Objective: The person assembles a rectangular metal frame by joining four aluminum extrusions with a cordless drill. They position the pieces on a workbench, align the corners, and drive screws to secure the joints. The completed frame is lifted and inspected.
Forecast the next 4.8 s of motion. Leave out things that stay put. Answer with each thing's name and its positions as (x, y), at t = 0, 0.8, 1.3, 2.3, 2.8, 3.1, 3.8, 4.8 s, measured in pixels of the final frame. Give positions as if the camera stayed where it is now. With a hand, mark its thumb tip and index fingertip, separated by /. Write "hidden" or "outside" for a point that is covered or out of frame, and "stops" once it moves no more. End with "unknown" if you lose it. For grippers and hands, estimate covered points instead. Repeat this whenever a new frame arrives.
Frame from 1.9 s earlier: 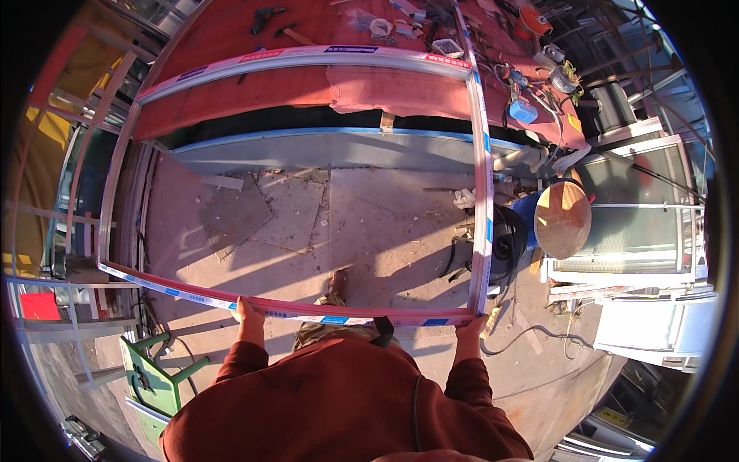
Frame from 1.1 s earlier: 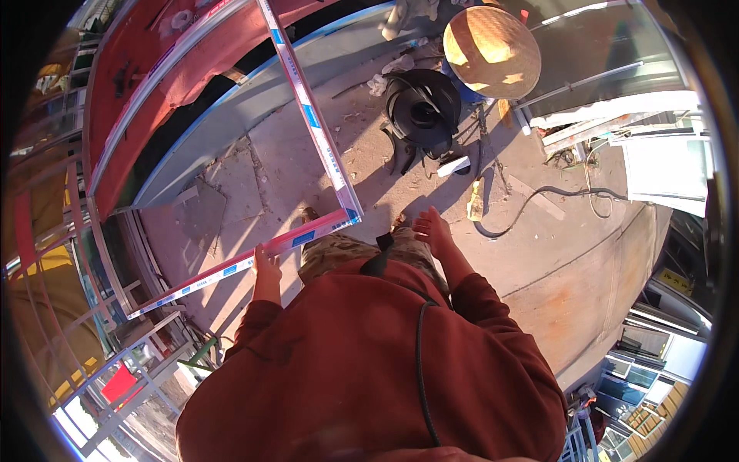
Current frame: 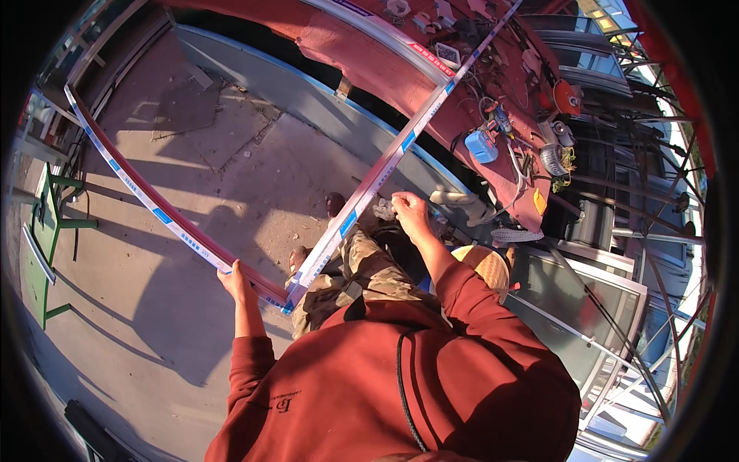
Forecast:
rectangular aluminum frame: (352, 16) (325, 2) stops
cordless drill: (490, 131) (490, 131) (490, 131) (491, 131) (502, 119) (399, 193) (280, 283) (275, 316)
left hand: (236, 261)/(227, 260) (307, 213)/(281, 208) (381, 98)/(376, 92) (367, 119)/(364, 113) (322, 160)/(336, 163) (278, 243)/(284, 233) (210, 273)/(210, 261) (249, 224)/(260, 238)
right hand: (393, 198)/(392, 196) (434, 64)/(436, 60) (439, 62)/(440, 62) (479, 132)/(477, 140) (484, 128)/(486, 117) (385, 215)/(387, 203) (296, 300)/(287, 286) (258, 318)/(263, 306)

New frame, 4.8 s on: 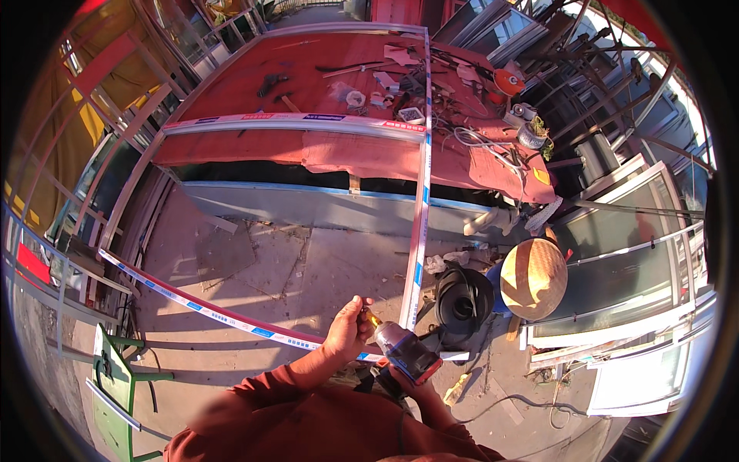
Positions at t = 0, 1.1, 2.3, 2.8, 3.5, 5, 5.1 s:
rectangular aluminum frame: (289, 121) (289, 121) (343, 156) (354, 168) (350, 165) (375, 176) (371, 177)
cordless drill: (405, 352) (354, 442) (346, 452) (345, 450) (348, 446) stops
left hand: (356, 297)/(368, 304) (406, 384)/(407, 398) (402, 332)/(412, 329) (399, 363)/(412, 351) (406, 349)/(410, 344) (384, 365)/(407, 354) (384, 365)/(406, 356)
right hand: (389, 368)/(389, 358) (343, 424)/(357, 417) (334, 432)/(347, 434) (336, 432)/(344, 432) (340, 430)/(352, 431) stops

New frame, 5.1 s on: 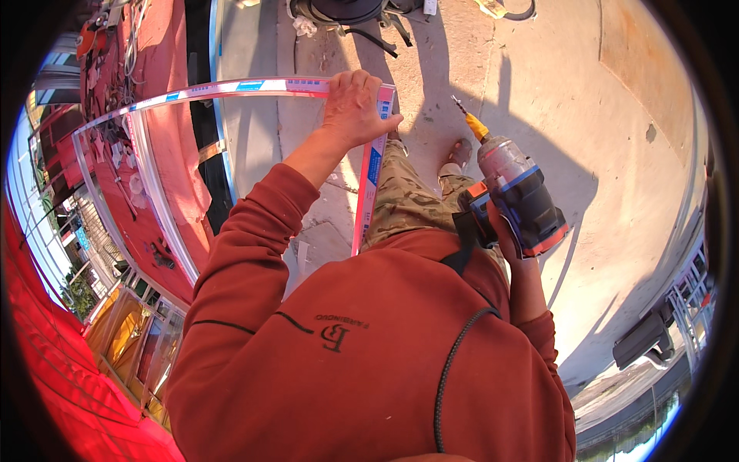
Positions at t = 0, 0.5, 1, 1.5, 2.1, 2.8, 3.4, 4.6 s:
rectangular aluminum frame: (154, 194) (149, 199) (152, 224) (159, 244) (158, 252) (144, 234) stops
cordless drill: (518, 196) (495, 150) (460, 108) (470, 99) (461, 95) (483, 106) (499, 133) (521, 70)
small metal screw: (455, 99) (413, 92) (394, 96) hidden hidden hidden hidden hidden
small metal screw: hidden hidden hidden hidden hidden hidden (411, 79) (420, 49)
left hand: (394, 115)/(378, 84) (396, 105)/(391, 84) (400, 104)/(397, 83) (404, 102)/(398, 86) (405, 99)/(396, 84) (376, 71)/(394, 62) (395, 76)/(384, 59) (413, 99)/(410, 96)
right hand: (490, 205)/(495, 186) (479, 177)/(482, 157) (464, 144)/(465, 125) (484, 130)/(485, 105) (476, 118)/(475, 94) (473, 139)/(474, 102) (478, 162)/(481, 154) (503, 98)/(505, 96)

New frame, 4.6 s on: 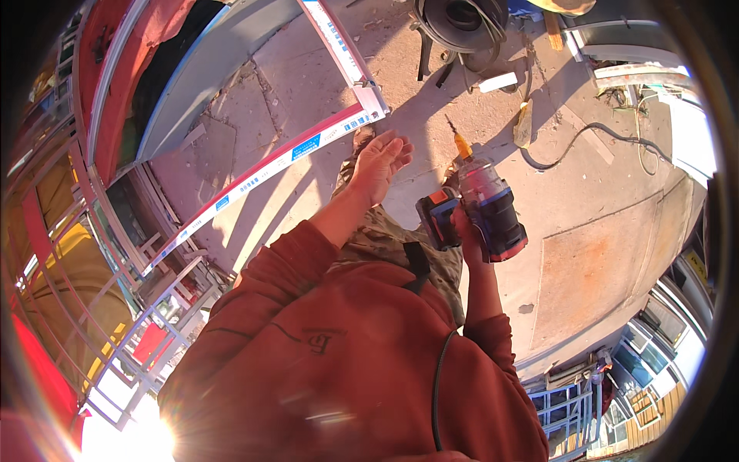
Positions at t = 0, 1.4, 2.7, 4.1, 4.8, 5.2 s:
rectangular aluminum frame: (106, 75) (253, 111) (273, 78) (273, 87) (259, 142) (246, 204)
cordless drill: (487, 210) (432, 99) (402, 98) stops
small metal screw: (448, 119) (384, 49) (385, 57) hidden (387, 73) (379, 73)
left hand: (398, 141)/(398, 132) (342, 84)/(330, 78) (329, 120)/(309, 124) (390, 101)/(357, 116) (374, 108)/(360, 130) (381, 122)/(362, 118)
right hand: (455, 210)/(457, 210) (413, 99)/(409, 87) (413, 102)/(413, 94) (353, 37)/(334, 58) (394, 50)/(387, 41) (399, 100)/(392, 101)

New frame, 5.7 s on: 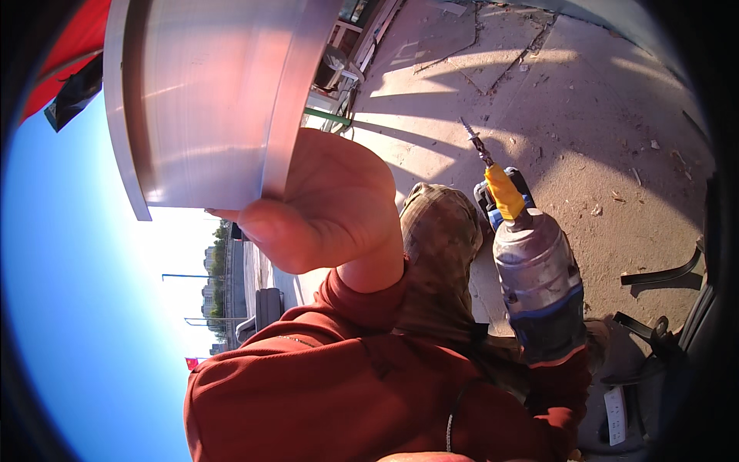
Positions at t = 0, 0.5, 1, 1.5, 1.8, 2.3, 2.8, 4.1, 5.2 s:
rectangular aluminum frame: (214, 104) (186, 103) (224, 105) (227, 101) (251, 102) (353, 53) (347, 27) hidden hidden
cordless drill: (537, 277) (504, 280) (500, 267) (492, 226) (486, 227) (467, 242) (539, 210) hidden hidden
small metal screw: (466, 126) (272, 212) (311, 209) (317, 210) (327, 205) hidden hidden hidden hidden
left hand: (240, 236)/(175, 134) (234, 252)/(244, 183) (268, 258)/(258, 172) (289, 254)/(266, 164) (309, 255)/(268, 165) (360, 236)/(281, 150) (346, 269)/(326, 231) (332, 199)/(386, 203) unknown
right hand: (522, 277)/(521, 235) (462, 267)/(468, 223) (457, 259)/(460, 217) (463, 236)/(450, 186) (456, 230)/(451, 186) (486, 213)/(479, 175) (598, 278)/(609, 272) unknown

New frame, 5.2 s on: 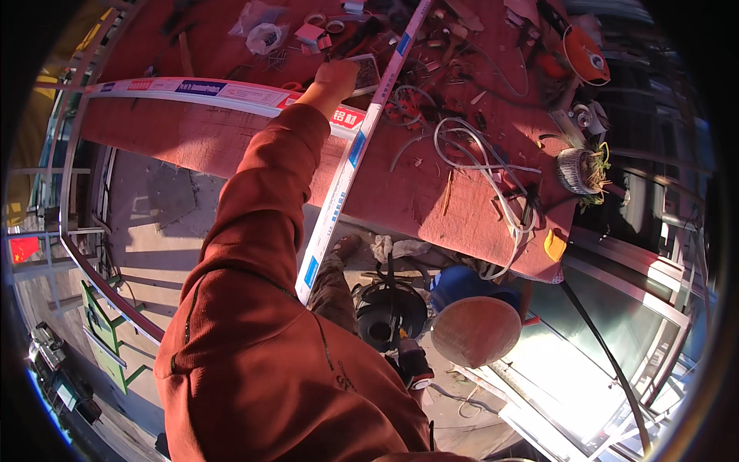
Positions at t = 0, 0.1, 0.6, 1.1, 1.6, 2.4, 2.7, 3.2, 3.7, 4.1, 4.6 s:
cordless drill: (415, 365) (417, 362) (419, 347) (418, 350) (414, 357) (371, 381) (289, 390) (175, 374) (112, 341) (82, 310) (62, 272)
left hand: (350, 78)/(353, 72) (354, 80)/(355, 73) (349, 57)/(352, 56) (363, 81)/(356, 75) (346, 77)/(337, 75) (288, 403)/(295, 405) (213, 401)/(220, 403) (139, 392)/(143, 392) (98, 360)/(100, 358) (72, 323)/(74, 322) (51, 278)/(53, 277)
right hand: (396, 336)/(404, 328) (398, 331)/(406, 323) (403, 308)/(410, 302) (404, 319)/(410, 313) (404, 323)/(410, 316) (347, 375)/(348, 363) (269, 384)/(265, 373) (179, 380)/(171, 371) (113, 343)/(107, 337) (84, 315)/(80, 310) (62, 278)/(60, 272)

